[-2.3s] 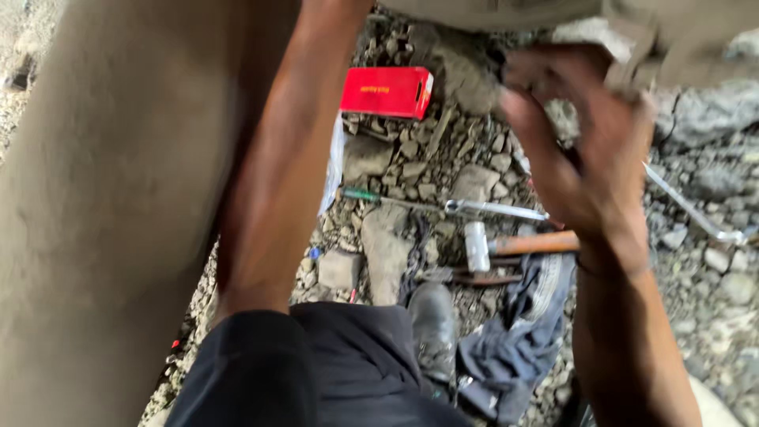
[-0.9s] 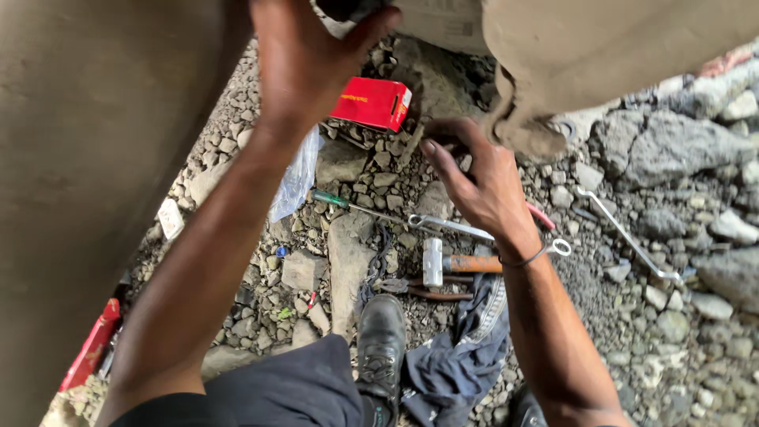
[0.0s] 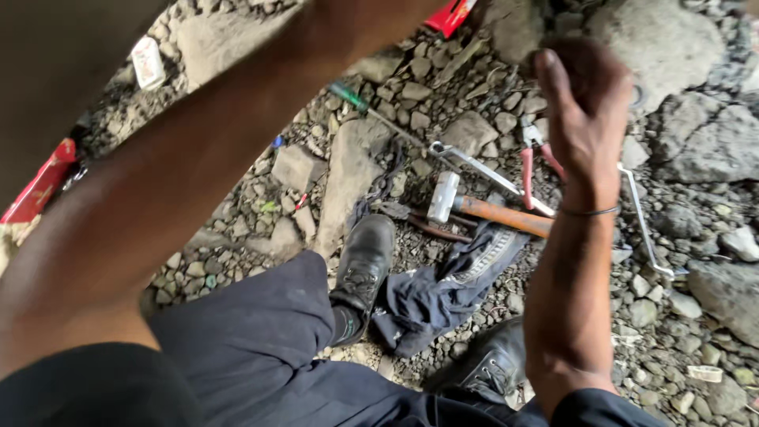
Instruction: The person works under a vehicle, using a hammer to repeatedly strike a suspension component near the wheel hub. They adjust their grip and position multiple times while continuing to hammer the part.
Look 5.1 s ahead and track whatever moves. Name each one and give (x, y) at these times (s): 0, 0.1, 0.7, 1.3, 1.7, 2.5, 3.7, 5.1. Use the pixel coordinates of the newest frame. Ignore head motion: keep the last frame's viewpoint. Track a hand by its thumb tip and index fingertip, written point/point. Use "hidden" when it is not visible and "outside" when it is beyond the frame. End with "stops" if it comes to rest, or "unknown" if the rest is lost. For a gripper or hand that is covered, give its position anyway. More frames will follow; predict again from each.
dark metal circlip: hidden hidden hidden hidden (619, 93) (532, 120) hidden hidden
flat metal washer: (636, 95) (636, 95) (636, 95) (636, 95) (636, 95) (539, 113) outside outside
right hand: (548, 59)/(540, 54) (541, 64)/(532, 68) (448, 190)/(457, 174) (429, 192)/(435, 182) (546, 128)/(553, 115) (525, 114)/(527, 109) (433, 139)/(437, 134) (441, 131)/(441, 123)

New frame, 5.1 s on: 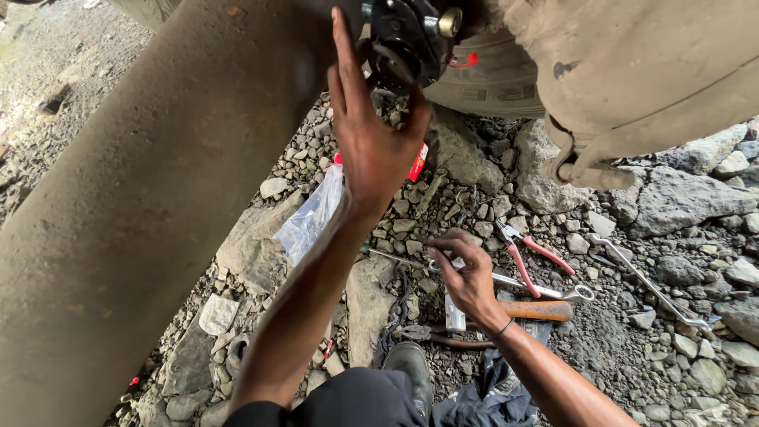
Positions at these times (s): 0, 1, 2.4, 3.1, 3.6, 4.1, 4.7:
red-handled circlip pliers: (521, 249) (521, 249) (521, 249) (521, 249) (520, 244) (473, 246) (462, 285)
dark metal circlip: hidden hidden (424, 212) (397, 288) (392, 280) (410, 263) (406, 255)
left hand: (411, 86)/(330, 21) (421, 88)/(372, 48) (376, 146)/(344, 126) (388, 280)/(394, 291) (391, 257)/(396, 266) (400, 247)/(411, 257) (394, 226)/(400, 231)
right hand: (432, 252)/(431, 246) (428, 257)/(426, 250) (435, 220)/(432, 214) (425, 299)/(404, 286) (508, 268)/(529, 240) (491, 268)/(474, 257) (493, 288)/(467, 292)

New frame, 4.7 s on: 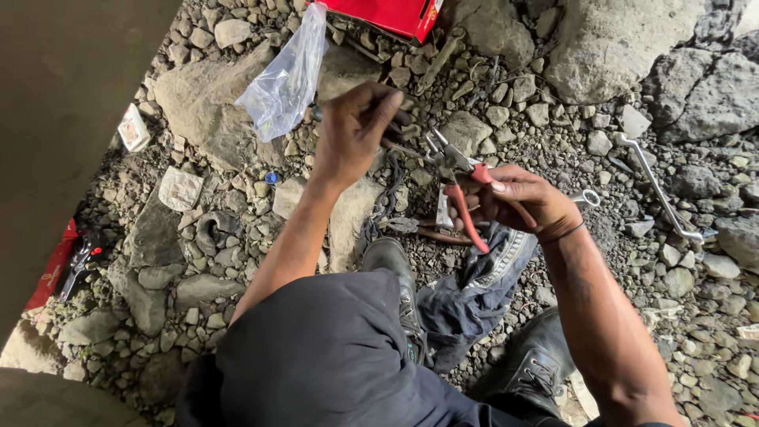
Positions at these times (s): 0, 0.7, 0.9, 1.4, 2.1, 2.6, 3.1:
red-handled circlip pliers: (467, 180) (471, 183) (470, 183) (469, 183) (439, 50) outside outside
dark metal circlip: (407, 139) (410, 142) (407, 139) (407, 140) outside hidden hidden
left hand: (394, 100)/(400, 108) (407, 109)/(413, 117) (406, 110)/(412, 116) (408, 111)/(410, 112) outside outside outside
right hand: (498, 186)/(466, 188) (497, 186)/(464, 198) (496, 183)/(462, 193) (495, 185)/(462, 193) (432, 94)/(433, 92) (423, 14)/(431, 39) (414, 10)/(424, 16)

